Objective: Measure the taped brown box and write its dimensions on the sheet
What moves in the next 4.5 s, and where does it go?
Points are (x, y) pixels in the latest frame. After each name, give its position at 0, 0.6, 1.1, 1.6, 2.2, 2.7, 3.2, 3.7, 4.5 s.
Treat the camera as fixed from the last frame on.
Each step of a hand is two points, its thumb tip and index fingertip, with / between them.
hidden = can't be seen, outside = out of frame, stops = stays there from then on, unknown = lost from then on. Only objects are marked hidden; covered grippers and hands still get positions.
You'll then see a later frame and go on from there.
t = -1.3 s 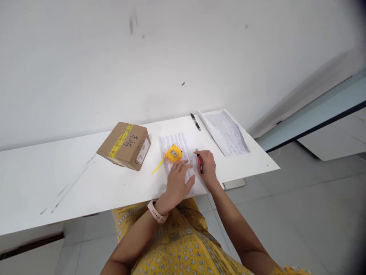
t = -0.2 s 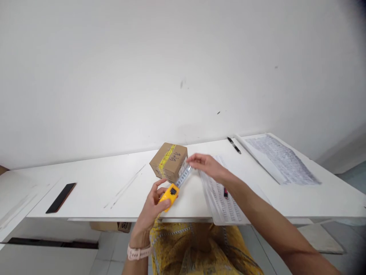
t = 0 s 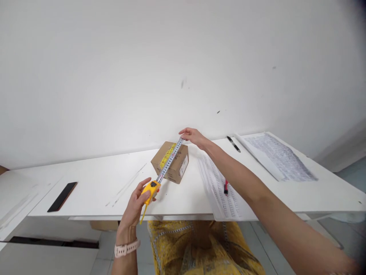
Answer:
brown cardboard box with yellow tape: (170, 161) (170, 161) (170, 161) (170, 161) (172, 163) (184, 174) stops
yellow tape measure: (150, 190) (147, 182) (153, 177) (156, 176) (144, 174) (150, 195) (160, 199) (157, 196) (159, 196)
left hand: (151, 188)/(152, 178) (146, 177)/(152, 176) (151, 173)/(157, 171) (157, 174)/(162, 172) (142, 169)/(144, 167) (145, 191)/(156, 184) (158, 196)/(169, 191) (155, 192)/(167, 190) (157, 192)/(170, 191)
right hand: (181, 137)/(179, 135) (174, 143)/(175, 145) (175, 143)/(175, 145) (176, 143)/(175, 145) (188, 152)/(189, 146) (185, 151)/(180, 148) (198, 147)/(185, 149) (192, 157)/(186, 155) (192, 159)/(188, 157)

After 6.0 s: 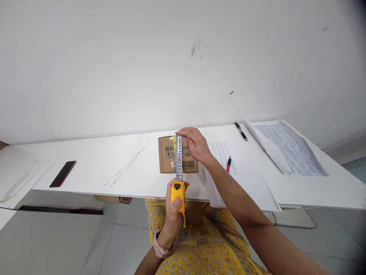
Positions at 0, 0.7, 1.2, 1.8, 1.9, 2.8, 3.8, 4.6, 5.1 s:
brown cardboard box with yellow tape: (178, 154) (178, 152) (178, 153) (171, 161) (169, 158) (167, 153) stops
yellow tape measure: (178, 196) (184, 191) (183, 191) (147, 206) (151, 212) (222, 172) (219, 166) stops
red and black pen: (229, 165) (229, 165) (229, 165) (229, 165) (229, 165) (231, 161) (263, 170) stops
left hand: (178, 197)/(181, 183) (188, 195)/(183, 178) (185, 196)/(184, 179) (143, 216)/(148, 193) (149, 221)/(154, 195) (232, 184)/(215, 150) (244, 206)/(244, 184) (242, 193)/(245, 183) (242, 192)/(245, 183)
right hand: (187, 133)/(175, 133) (186, 132)/(174, 133) (186, 133)/(175, 134) (179, 169)/(169, 165) (178, 172)/(169, 168) (229, 160)/(234, 156) (250, 162)/(244, 166) (243, 166)/(250, 174) (242, 167)/(249, 173)

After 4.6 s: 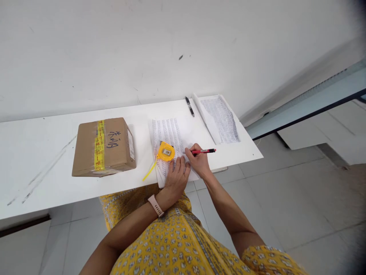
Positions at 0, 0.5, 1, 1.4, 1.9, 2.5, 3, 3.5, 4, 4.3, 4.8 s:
yellow tape measure: (166, 152) (166, 152) (166, 152) (166, 152) (166, 152) (166, 152) (166, 152) (166, 152) (167, 154) (169, 166) (135, 221)
red and black pen: (201, 151) (200, 151) (201, 151) (201, 151) (202, 151) (202, 151) (203, 151) (204, 151) (179, 158) stops
left hand: (185, 172)/(187, 163) (185, 172)/(187, 163) (185, 172)/(187, 163) (185, 172)/(188, 163) (185, 172)/(187, 163) (185, 172)/(187, 163) (185, 172)/(187, 163) (185, 174)/(187, 163) (172, 157)/(165, 142) (176, 173)/(164, 150) (137, 241)/(127, 188)
right hand: (186, 149)/(191, 155) (185, 149)/(190, 155) (186, 150)/(191, 156) (186, 150)/(191, 155) (187, 149)/(192, 155) (188, 148)/(193, 155) (188, 148)/(193, 155) (189, 147)/(193, 153) (192, 148)/(186, 137) (186, 150)/(181, 145) (137, 176)/(145, 177)

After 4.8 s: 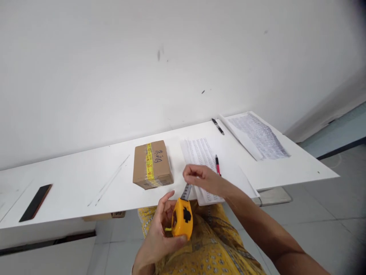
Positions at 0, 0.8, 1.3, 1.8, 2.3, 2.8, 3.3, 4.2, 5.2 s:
brown cardboard box with yellow tape: (153, 164) (153, 164) (153, 164) (153, 164) (153, 164) (153, 164) (154, 166) (149, 157) (150, 157)
yellow tape measure: (182, 219) (155, 250) (138, 239) (114, 182) (118, 186) (119, 215) (124, 235) (148, 186) (159, 190)
left hand: (187, 236)/(173, 191) (142, 263)/(154, 217) (129, 248)/(142, 210) (106, 176)/(121, 172) (112, 184)/(126, 173) (116, 220)/(131, 185) (108, 246)/(130, 210) (148, 187)/(151, 173) (165, 194)/(159, 178)
right hand: (182, 178)/(187, 182) (143, 146)/(148, 148) (149, 135)/(157, 139) (163, 167)/(171, 172) (163, 168)/(171, 170) (165, 172)/(174, 175) (159, 186)/(152, 160) (143, 141)/(147, 144) (143, 144)/(148, 144)

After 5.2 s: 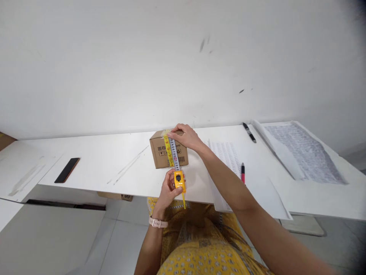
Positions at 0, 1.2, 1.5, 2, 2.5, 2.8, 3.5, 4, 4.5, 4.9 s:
yellow tape measure: (179, 182) (193, 217) (229, 215) (247, 165) (230, 155) (228, 150) stops
red and black pen: (243, 173) (243, 173) (243, 173) (243, 173) (277, 167) (273, 172) (271, 166) stops
left hand: (183, 187)/(177, 171) (189, 232)/(186, 197) (218, 229)/(215, 185) (243, 177)/(237, 147) (237, 177)/(240, 162) (259, 212)/(253, 188) (253, 203)/(250, 179) stops
right hand: (168, 134)/(172, 135) (217, 156)/(198, 150) (246, 183)/(242, 195) (244, 167)/(250, 164) (273, 169)/(276, 163) (271, 166)/(255, 169) (250, 163)/(257, 170) stops

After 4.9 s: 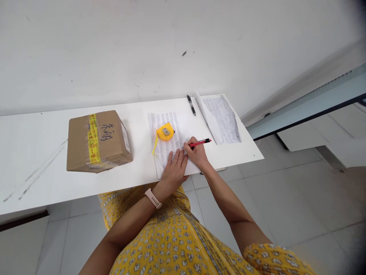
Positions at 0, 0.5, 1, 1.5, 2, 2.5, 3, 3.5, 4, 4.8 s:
yellow tape measure: (166, 132) (166, 132) (166, 132) (166, 132) (166, 132) (166, 132) (166, 132) (159, 183) outside (71, 274)
red and black pen: (198, 143) (198, 143) (199, 142) (200, 143) (200, 142) (203, 142) (168, 139) stops
right hand: (184, 144)/(189, 148) (185, 143)/(190, 148) (186, 143)/(190, 148) (186, 143)/(191, 148) (186, 143)/(191, 148) (189, 141)/(193, 146) (192, 143)/(184, 134) (162, 157)/(157, 162) (86, 125)/(108, 139) (73, 121)/(97, 125)

